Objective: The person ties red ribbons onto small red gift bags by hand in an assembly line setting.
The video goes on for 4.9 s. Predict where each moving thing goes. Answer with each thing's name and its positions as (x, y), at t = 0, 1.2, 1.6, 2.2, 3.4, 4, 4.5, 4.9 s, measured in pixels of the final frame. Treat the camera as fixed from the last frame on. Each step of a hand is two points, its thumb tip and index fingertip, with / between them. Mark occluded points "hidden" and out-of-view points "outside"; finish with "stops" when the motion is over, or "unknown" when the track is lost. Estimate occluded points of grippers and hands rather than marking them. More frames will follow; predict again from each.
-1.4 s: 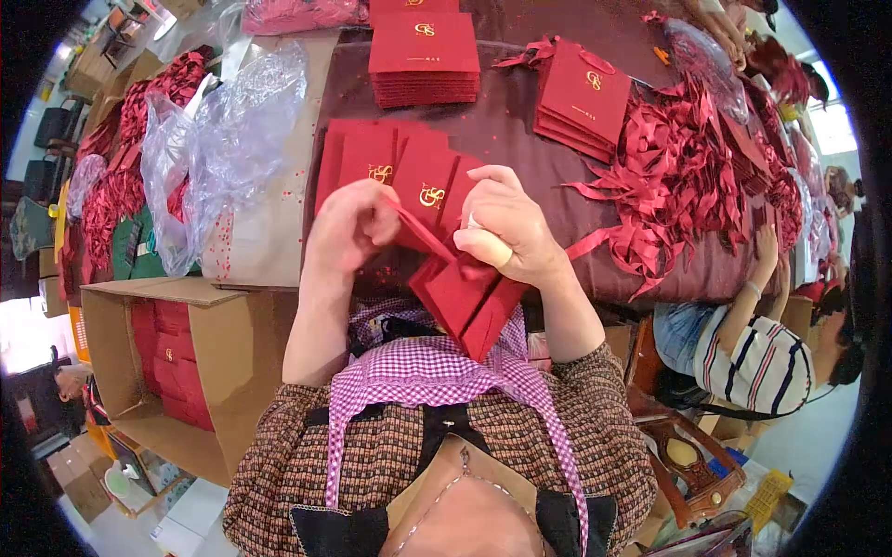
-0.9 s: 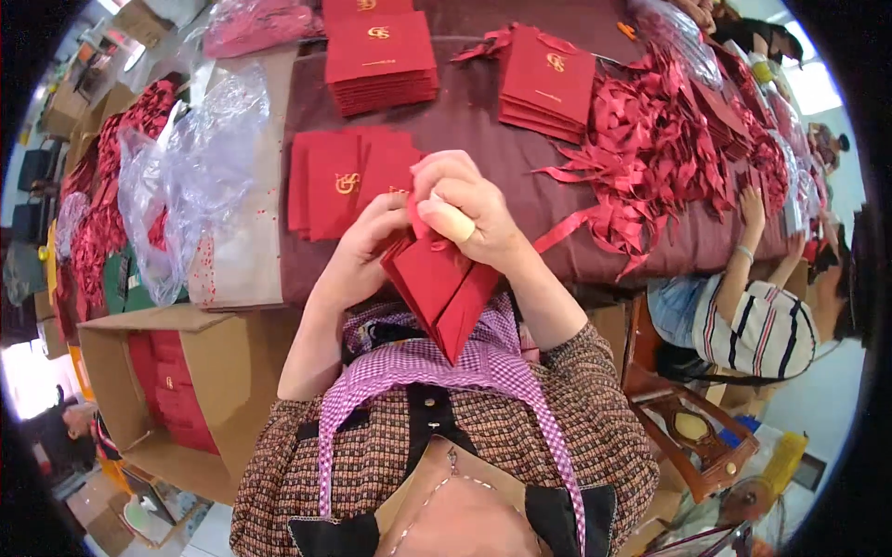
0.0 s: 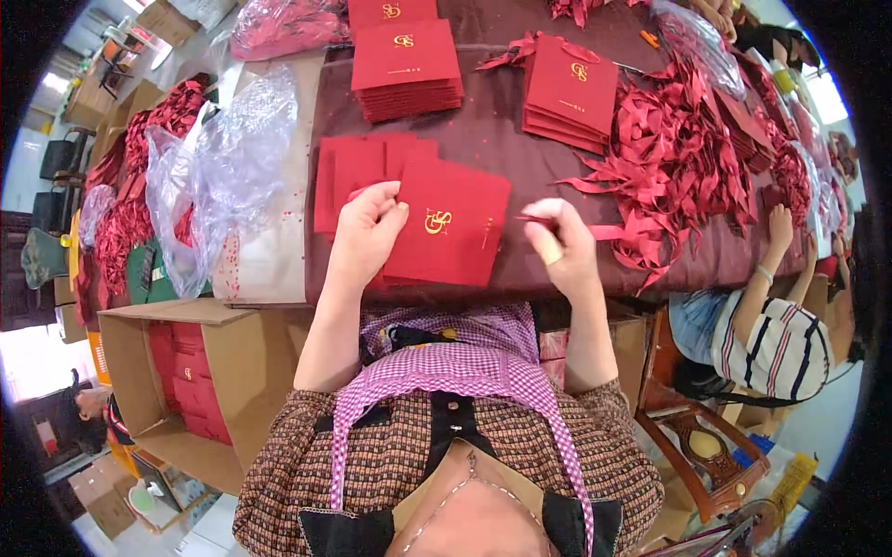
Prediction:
red gift bag with gold logo: (446, 223) (446, 250) (442, 250) (463, 266) (485, 248) (476, 259) (451, 225) (424, 202)
red satin ribbon: hidden (371, 204) (374, 202) (388, 207) (387, 193) (388, 195) (400, 175) (397, 171)
red satin ribbon: (602, 231) (539, 212) (538, 211) (555, 218) (582, 228) (586, 243) (510, 224) (459, 183)
left hand: (405, 205)/(403, 189) (423, 218)/(417, 195) (419, 220)/(419, 192) (425, 225)/(431, 199) (433, 206)/(445, 191) (430, 216)/(435, 217) (362, 164)/(367, 158) (424, 183)/(437, 157)
right hand: (527, 229)/(532, 215) (445, 200)/(449, 192) (443, 202)/(447, 197) (447, 208)/(450, 206) (461, 211)/(457, 203) (463, 198)/(442, 189) (497, 167)/(477, 149) (497, 228)/(459, 162)

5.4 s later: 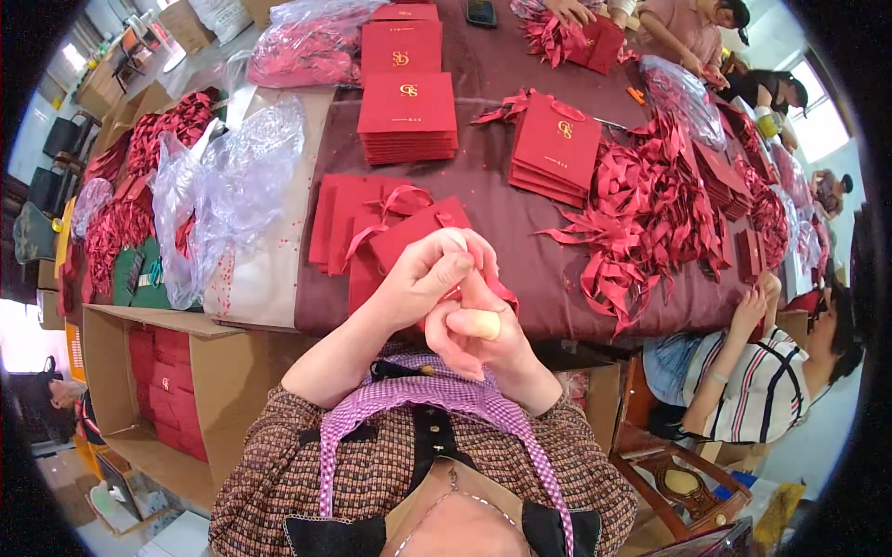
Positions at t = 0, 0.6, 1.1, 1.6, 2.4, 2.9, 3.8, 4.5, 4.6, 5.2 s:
red gift bag with gold logo: (415, 237) (415, 237) (415, 237) (444, 261) (466, 250) (465, 243) (477, 241) (465, 319) (465, 321) (489, 318)
red satin ribbon: (390, 206) (390, 206) (390, 206) (412, 198) (419, 207) (424, 210) (438, 219) (446, 253) (446, 254) (456, 248)
red satin ribbon: (446, 220) (446, 220) (446, 220) (477, 254) (480, 228) (476, 225) (479, 224) (475, 325) (478, 327) (487, 270)
left hand: (465, 255)/(467, 269) (480, 282)/(478, 303) (395, 237)/(387, 227) (396, 246)/(391, 227) (411, 243)/(413, 240) (415, 247)/(418, 241) (428, 269)/(436, 261) (429, 285)/(431, 287) (430, 286)/(432, 289) (372, 219)/(384, 222)
right hand: (456, 312)/(431, 247) (453, 324)/(437, 315) (511, 283)/(508, 261) (532, 311)/(519, 305) (448, 282)/(452, 273) (438, 265)/(448, 261) (449, 277)/(463, 273) (458, 287)/(462, 281) (458, 291)/(462, 285) (491, 266)/(500, 267)

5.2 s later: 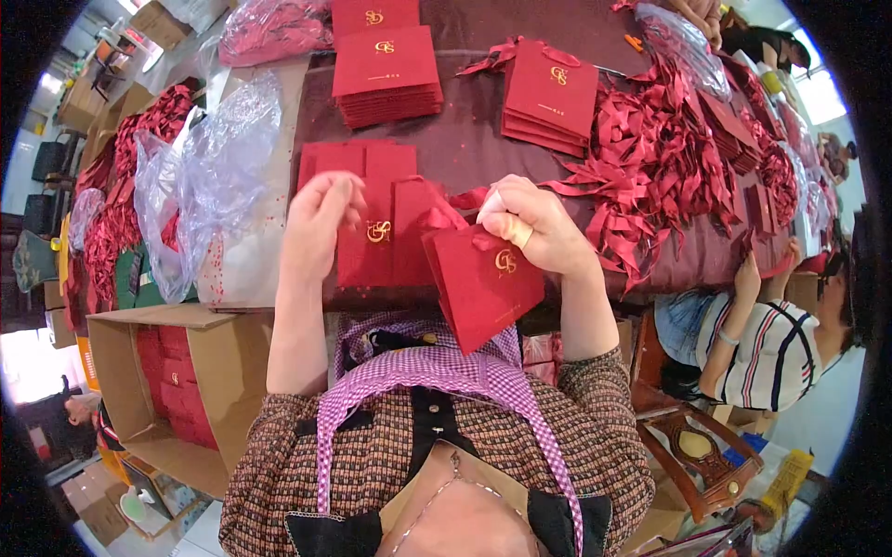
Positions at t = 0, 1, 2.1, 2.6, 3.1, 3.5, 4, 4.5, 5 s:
red gift bag with gold logo: (485, 283) (572, 28) (554, 83) stops
red gift bag with gold logo: (387, 234) (387, 234) (407, 240) (409, 248) (413, 260) (420, 272) (433, 256) (445, 287) (424, 250)
red satin ribbon: (439, 209) outside hidden hidden hidden hidden hidden hidden hidden
red satin ribbon: (478, 230) (575, 6) (563, 51) stops
red satin ribbon: hidden hidden (576, 181) (528, 204) (521, 208) (520, 209) (529, 201) (468, 247) (455, 226)
left hand: (352, 185)/(367, 187) (344, 196)/(356, 178) (371, 209)/(356, 197) (377, 217)/(369, 199) (387, 221)/(385, 204) (397, 218)/(396, 200) (407, 222)/(412, 211) (420, 231)/(424, 232) (366, 213)/(362, 199)
right hand: (485, 224)/(495, 225) (587, 84)/(575, 47) (504, 189)/(506, 181) (431, 220)/(432, 211) (411, 215)/(416, 208) (413, 214)/(417, 207) (436, 222)/(439, 206) (439, 218)/(429, 210) (460, 189)/(453, 186)

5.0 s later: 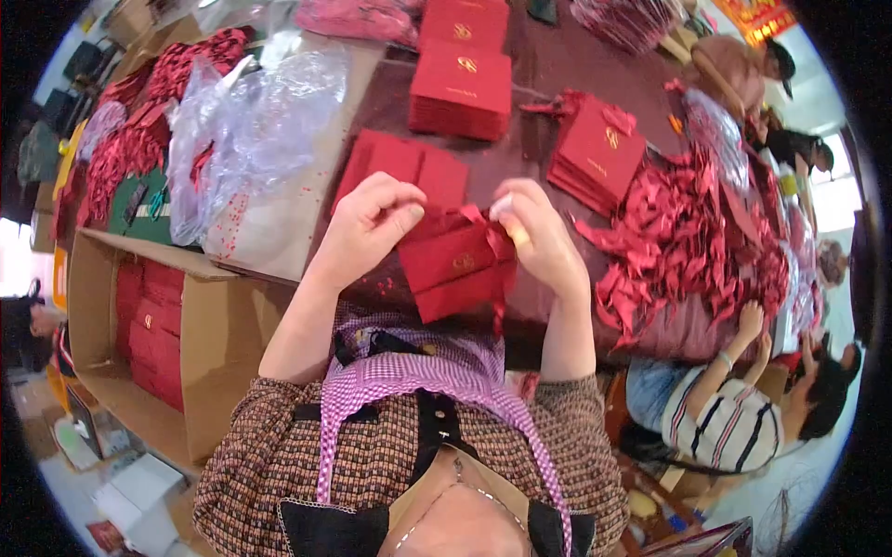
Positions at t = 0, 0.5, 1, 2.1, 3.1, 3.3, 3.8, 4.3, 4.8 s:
red gift bag with gold logo: (457, 265) (461, 257) (462, 239) (469, 229) (488, 233) (493, 235) (480, 309) stops
red satin ribbon: (493, 251) (491, 264) (474, 236) (471, 205) (488, 212) (488, 219) (463, 230) (470, 300) (481, 299)
left hand: (416, 216)/(416, 201) (423, 230)/(416, 226) (418, 217)/(411, 216) (424, 233)/(426, 223) (435, 256)/(448, 245) (441, 261)/(450, 252) (444, 267)/(453, 265) (444, 263)/(448, 258) (449, 289)/(464, 290)
right hand: (504, 218)/(499, 214) (508, 247)/(496, 233) (496, 330)/(488, 319) (443, 255)/(453, 256) (461, 263)/(476, 269) (458, 271)/(473, 277) (453, 278)/(470, 258) (451, 269)/(479, 272) (460, 252)/(484, 263)

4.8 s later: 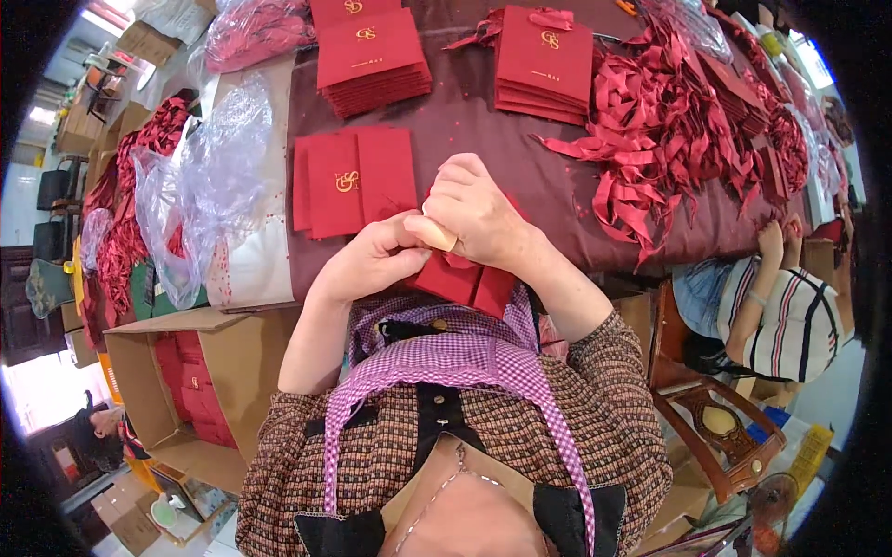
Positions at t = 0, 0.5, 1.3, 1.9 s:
red gift bag with gold logo: (464, 276) (445, 282) (480, 274) (429, 201)
red satin ribbon: (457, 260) (380, 226) (416, 209) (370, 164)
left hand: (423, 261)/(437, 256) (326, 186)/(327, 202) (440, 243)/(430, 219) (391, 194)/(384, 192)
right hand: (415, 220)/(445, 223) (422, 263)/(458, 256) (435, 205)/(437, 214) (544, 141)/(547, 134)

